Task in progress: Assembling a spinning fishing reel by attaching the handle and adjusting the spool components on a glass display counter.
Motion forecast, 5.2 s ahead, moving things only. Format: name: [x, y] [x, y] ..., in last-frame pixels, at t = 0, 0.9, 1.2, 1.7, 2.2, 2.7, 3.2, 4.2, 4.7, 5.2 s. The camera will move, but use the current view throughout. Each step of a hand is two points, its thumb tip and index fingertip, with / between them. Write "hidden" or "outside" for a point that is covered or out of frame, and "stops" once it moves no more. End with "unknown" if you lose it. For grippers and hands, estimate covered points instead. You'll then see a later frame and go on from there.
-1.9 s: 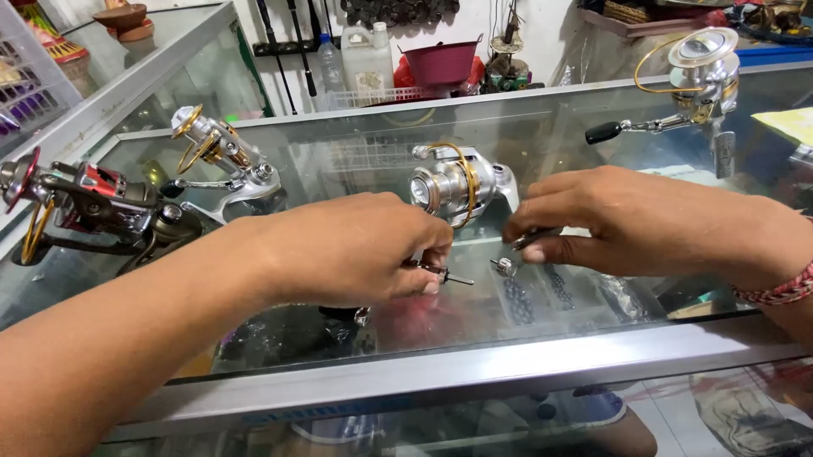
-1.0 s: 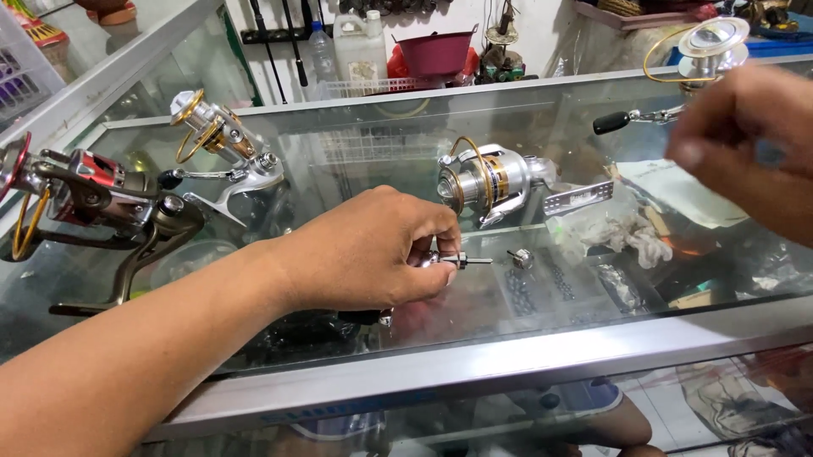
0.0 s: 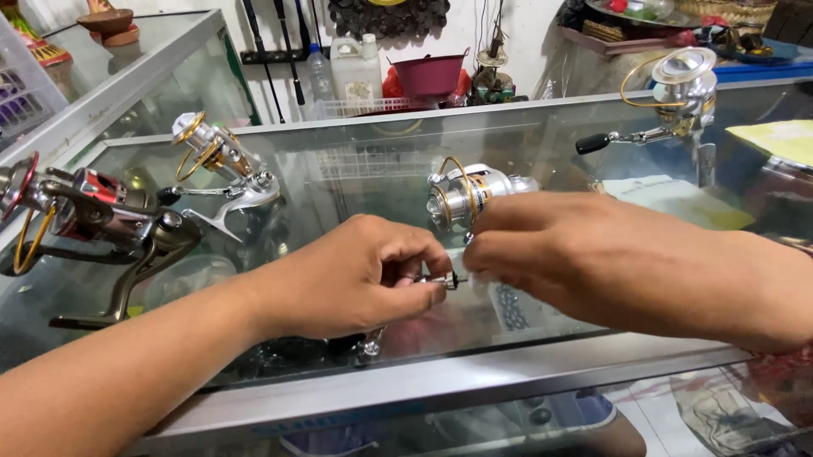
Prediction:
silver and gold spinning reel: [483, 193] [483, 193] [483, 193] [483, 193] [483, 193] [483, 193] [483, 193] [483, 193] [476, 184] [453, 163]
chrome crank handle with black knob: [413, 284] [421, 295] [421, 298] [443, 296] [441, 298] [415, 281] [399, 282] [383, 306] stops
crumpled white tissue: [480, 281] [466, 268] [462, 264] [471, 264] [478, 265] [486, 265] [601, 189] hidden hidden [572, 215]
left hand: [441, 293]/[435, 297] [440, 300]/[440, 304] [439, 302]/[439, 305] [443, 300]/[442, 305] [442, 300]/[437, 308] [437, 288]/[429, 290] [415, 285]/[403, 282] unknown
right hand: [489, 274]/[491, 274] [491, 312]/[473, 305] [502, 288]/[471, 284] [484, 320]/[472, 312] [485, 303]/[478, 302] [506, 274]/[510, 269] [589, 210]/[569, 195] [500, 241]/[484, 209] [500, 197]/[519, 190] [524, 134]/[534, 159]

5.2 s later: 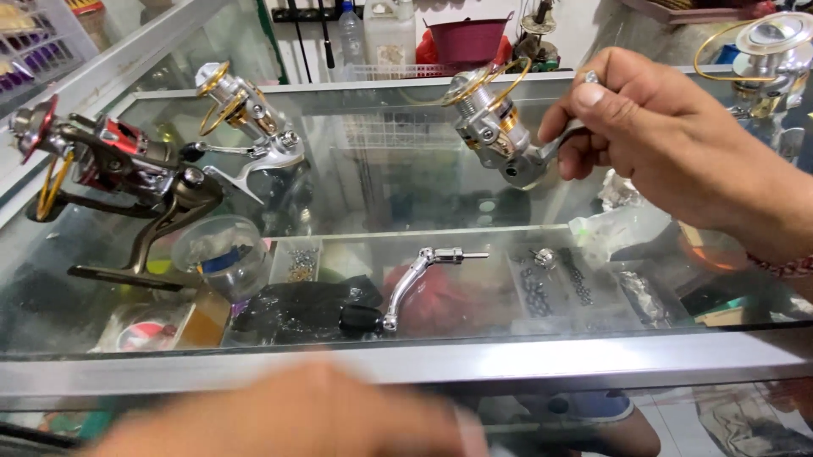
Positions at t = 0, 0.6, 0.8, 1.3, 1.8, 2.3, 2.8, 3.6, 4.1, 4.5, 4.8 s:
silver and gold spinning reel: [493, 127] [511, 130] [524, 134] [484, 127] [480, 130] [482, 127] [478, 127] [477, 129] [468, 132] [480, 127] [466, 132]
chrome crank handle with black knob: [406, 282] [413, 245] [404, 276] [418, 261] [419, 262] [421, 257] [420, 255] [413, 252] [438, 231] [409, 230] [404, 227]
right hand: [582, 94]/[590, 125] [612, 100]/[597, 150] [619, 114]/[610, 160] [594, 122]/[574, 158] [594, 140]/[571, 169] [589, 137]/[565, 173] [580, 133]/[565, 172] [550, 199]/[541, 226] [532, 201]/[533, 226] [498, 235]/[483, 234] [503, 256]/[475, 240]

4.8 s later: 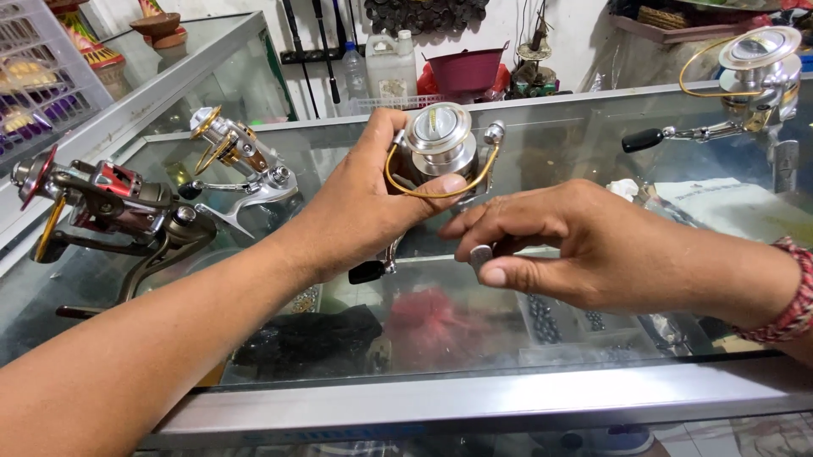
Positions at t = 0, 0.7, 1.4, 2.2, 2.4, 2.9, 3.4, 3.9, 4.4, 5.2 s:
silver and gold spinning reel: [443, 156] [452, 168] [466, 193] [469, 197] [467, 196] [467, 195] [468, 195] [470, 194] [471, 208] [473, 211]
chrome crank handle with black knob: [391, 251] [398, 250] [405, 272] [405, 278] [404, 278] [402, 280] [400, 280] [402, 281] [399, 288] [399, 291]
small chrome screw cap: [528, 281] [519, 279] [514, 215] [522, 214] [521, 219] [518, 220] [512, 226] [512, 227] [514, 239] [521, 241]
left hand: [457, 186]/[432, 138] [452, 217]/[443, 140] [463, 246]/[470, 162] [468, 247]/[478, 160] [472, 247]/[480, 166] [469, 248]/[478, 162] [468, 247]/[479, 156] [469, 248]/[479, 161] [470, 256]/[485, 169] [470, 257]/[482, 169]
right hand: [484, 278]/[459, 263] [534, 280]/[526, 275] [508, 222]/[493, 184] [516, 233]/[505, 189] [512, 242]/[511, 211] [513, 244]/[517, 221] [508, 241]/[504, 232] [514, 235]/[529, 238] [514, 249]/[542, 257] [525, 251]/[521, 239]

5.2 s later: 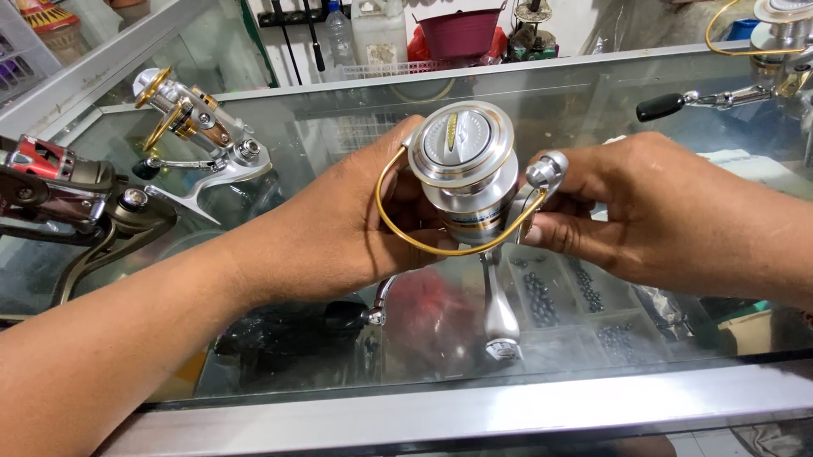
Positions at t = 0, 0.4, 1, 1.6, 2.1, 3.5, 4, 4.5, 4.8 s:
small chrome screw cap: [525, 226] [522, 239] stops
left hand: [468, 250]/[482, 141] [466, 255]/[485, 146] [467, 250]/[485, 151] [465, 251]/[483, 158] [466, 252]/[486, 148] [463, 256]/[482, 136] [465, 268]/[485, 137] stops
right hand: [528, 237]/[524, 223] [528, 248]/[540, 244] [533, 271]/[555, 237] [526, 258]/[536, 237] [525, 257]/[533, 234] [521, 267]/[524, 225] [524, 268]/[528, 234] [522, 260]/[533, 255] [532, 257]/[553, 243]

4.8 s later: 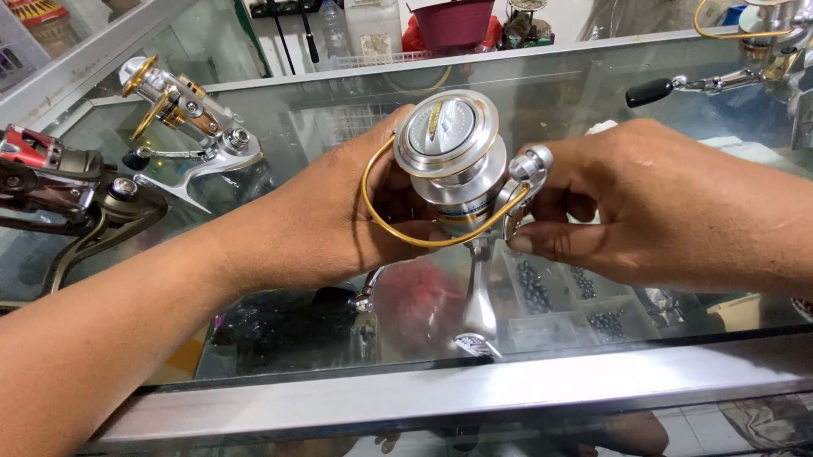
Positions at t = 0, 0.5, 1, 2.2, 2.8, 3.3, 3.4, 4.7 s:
chrome crank handle with black knob: [370, 283] [368, 284] [369, 284] [367, 287] [367, 288] [368, 287] [367, 287] [357, 294]
right hand: [522, 242]/[542, 228] [512, 238]/[517, 223] [524, 246]/[522, 210] [512, 239]/[521, 239] [511, 235]/[514, 231] [511, 253]/[516, 229] [512, 249]/[508, 229] [562, 238]/[567, 244]

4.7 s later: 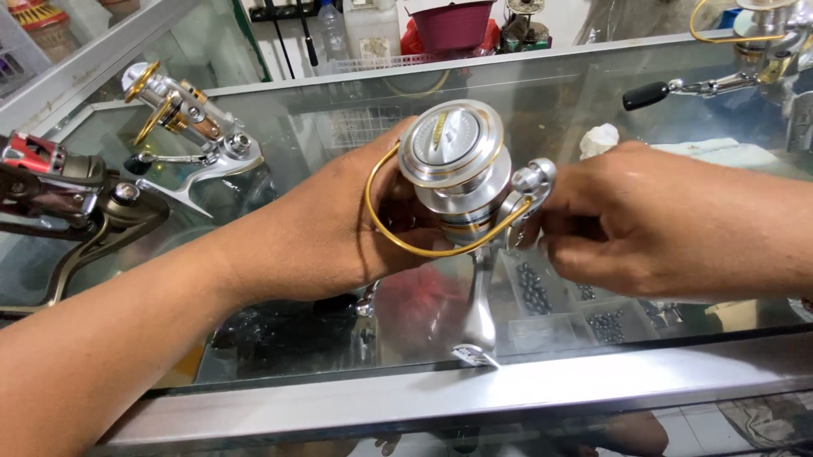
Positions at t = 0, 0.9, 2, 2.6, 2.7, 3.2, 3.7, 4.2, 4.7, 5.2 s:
left hand: [465, 264]/[488, 139] [472, 251]/[489, 147] [472, 259]/[493, 143] [472, 259]/[490, 137] [470, 259]/[490, 136] [467, 256]/[482, 141] [468, 254]/[481, 160] [468, 260]/[480, 167] [470, 259]/[481, 162] [468, 264]/[488, 156]
right hand: [567, 243]/[572, 249] [571, 249]/[592, 257] [576, 245]/[548, 260] [542, 261]/[559, 256] [551, 268]/[540, 270] [518, 252]/[506, 246] [521, 249]/[508, 243] [517, 243]/[523, 264] [517, 248]/[512, 246] [528, 247]/[520, 247]

